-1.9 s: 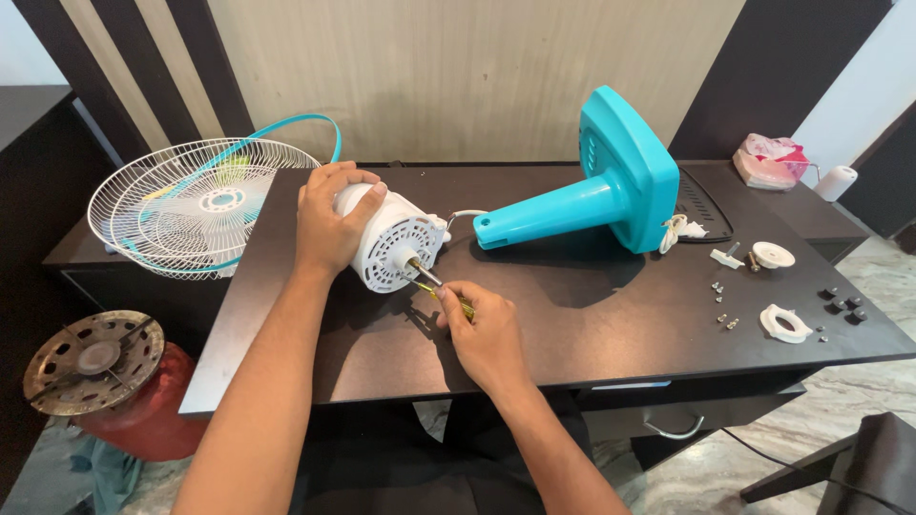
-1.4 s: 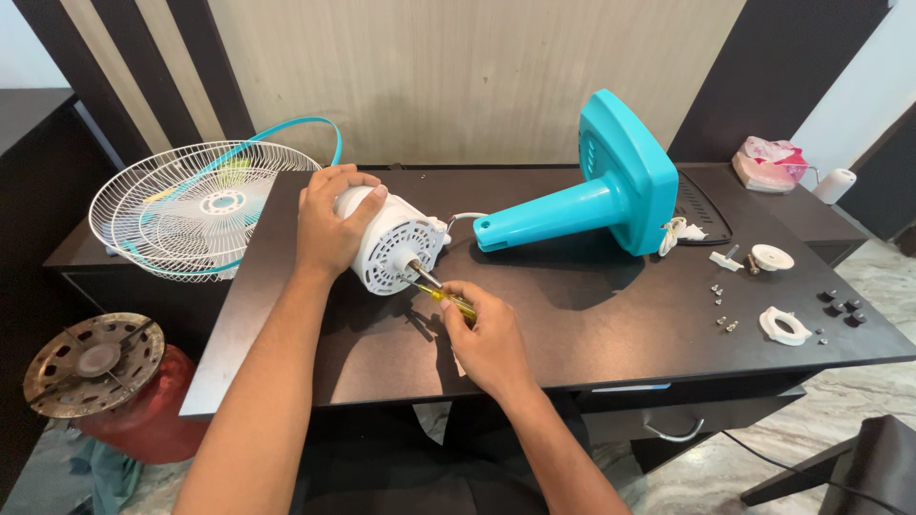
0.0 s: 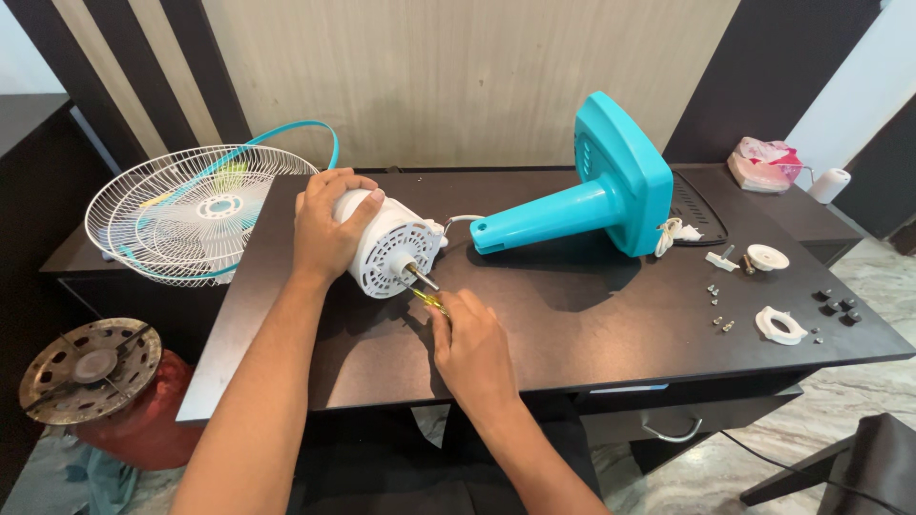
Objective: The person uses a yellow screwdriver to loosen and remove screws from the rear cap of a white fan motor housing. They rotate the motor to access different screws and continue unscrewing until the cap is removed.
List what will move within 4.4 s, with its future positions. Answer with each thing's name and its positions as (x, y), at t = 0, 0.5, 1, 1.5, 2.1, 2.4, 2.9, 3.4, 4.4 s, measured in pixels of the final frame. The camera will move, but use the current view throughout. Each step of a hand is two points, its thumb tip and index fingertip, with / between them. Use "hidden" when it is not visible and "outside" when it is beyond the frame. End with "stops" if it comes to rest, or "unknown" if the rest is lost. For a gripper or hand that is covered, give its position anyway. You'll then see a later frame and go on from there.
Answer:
right hand: (433, 311)/(438, 301) (431, 309)/(432, 293) (434, 302)/(433, 295) (430, 300)/(430, 293) (437, 300)/(455, 282) (435, 304)/(430, 269) (429, 294)/(440, 274) (417, 301)/(428, 308) (434, 301)/(430, 292)

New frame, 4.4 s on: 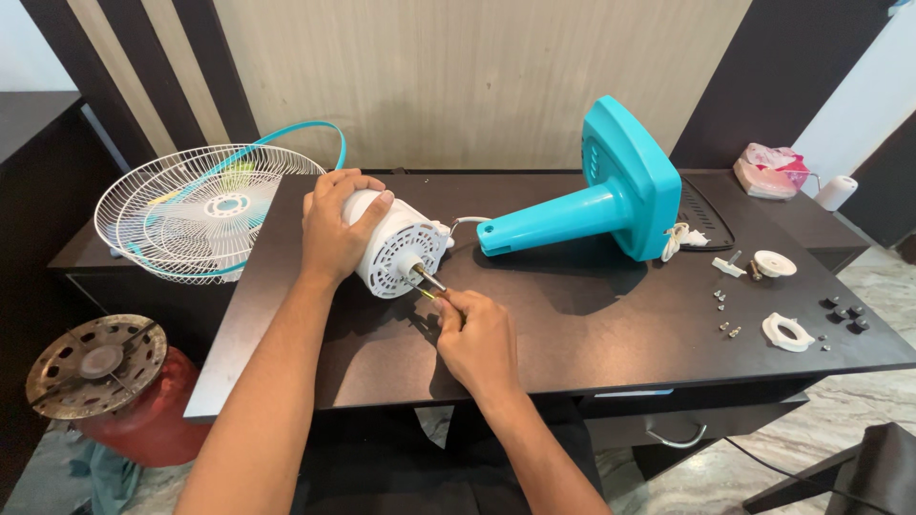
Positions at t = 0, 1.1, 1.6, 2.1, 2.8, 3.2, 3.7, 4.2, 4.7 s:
right hand: (442, 302)/(437, 293) (440, 303)/(451, 291) (432, 304)/(455, 261) (444, 298)/(447, 315) (436, 309)/(437, 294) (450, 301)/(448, 288) (442, 311)/(449, 284) (454, 299)/(462, 273) (451, 300)/(447, 306)

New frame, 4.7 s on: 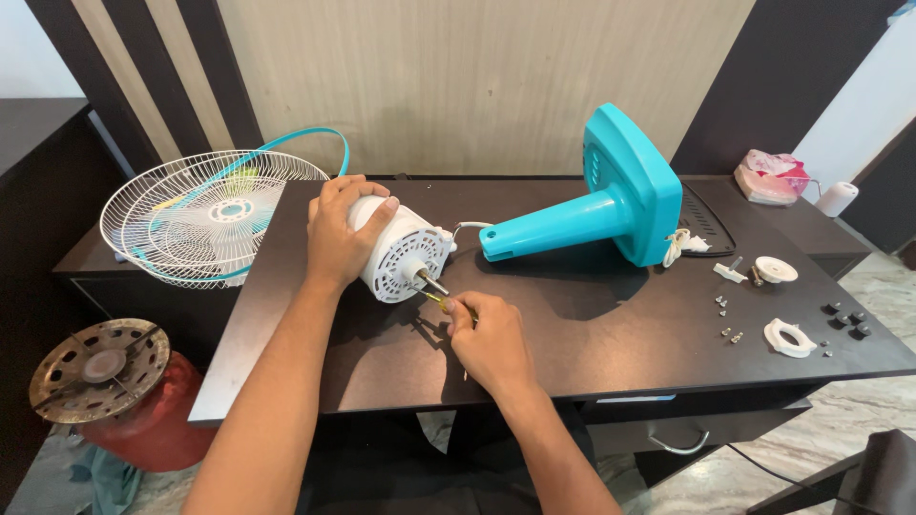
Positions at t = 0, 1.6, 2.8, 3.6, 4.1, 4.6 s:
right hand: (454, 305)/(451, 311) (453, 325)/(438, 317) (457, 289)/(450, 299) (449, 302)/(447, 291) (447, 303)/(459, 295) (458, 301)/(458, 321)

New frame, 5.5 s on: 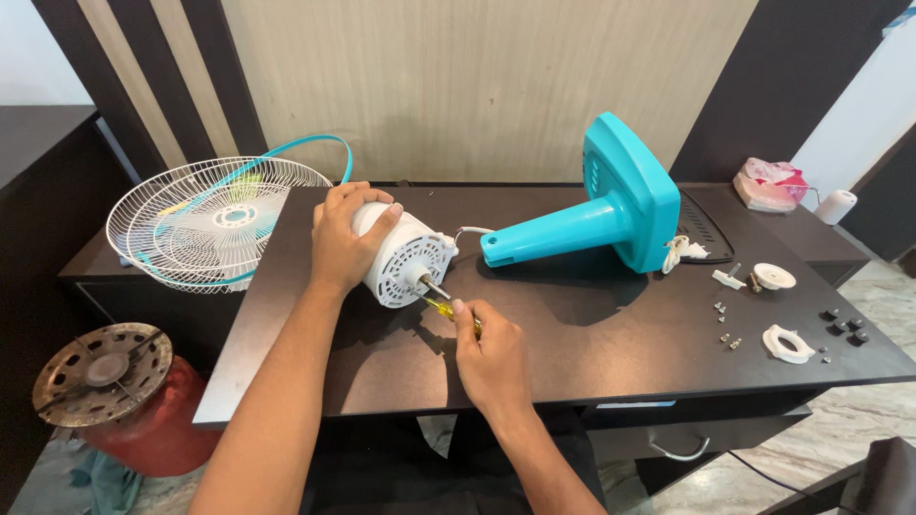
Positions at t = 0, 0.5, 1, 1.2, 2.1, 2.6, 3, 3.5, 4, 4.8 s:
right hand: (459, 303)/(455, 323) (458, 302)/(456, 321) (452, 309)/(453, 317) (448, 314)/(452, 316) (451, 313)/(452, 309) (452, 320)/(457, 301) (452, 325)/(445, 313) (462, 313)/(455, 298) (453, 320)/(447, 315) (450, 316)/(451, 318)

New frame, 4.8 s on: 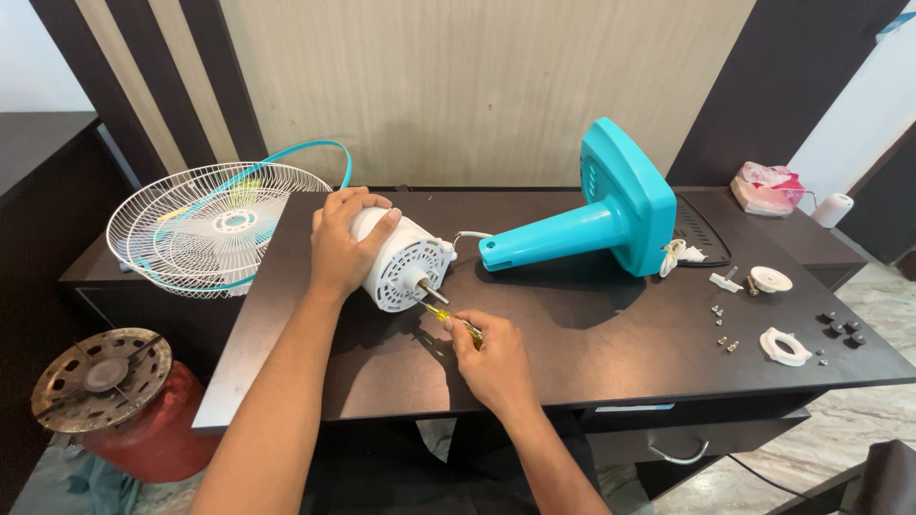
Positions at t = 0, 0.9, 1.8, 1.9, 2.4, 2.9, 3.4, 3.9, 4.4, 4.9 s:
yellow screwdriver: (447, 318) (443, 316) (438, 325) (440, 327) (477, 329) (471, 289) (435, 287) stops
right hand: (449, 321)/(449, 322) (451, 325)/(445, 309) (446, 326)/(445, 315) (446, 329)/(443, 321) (442, 323)/(465, 351) (427, 308)/(434, 297) (405, 299)/(415, 304) (415, 303)/(421, 311) stops

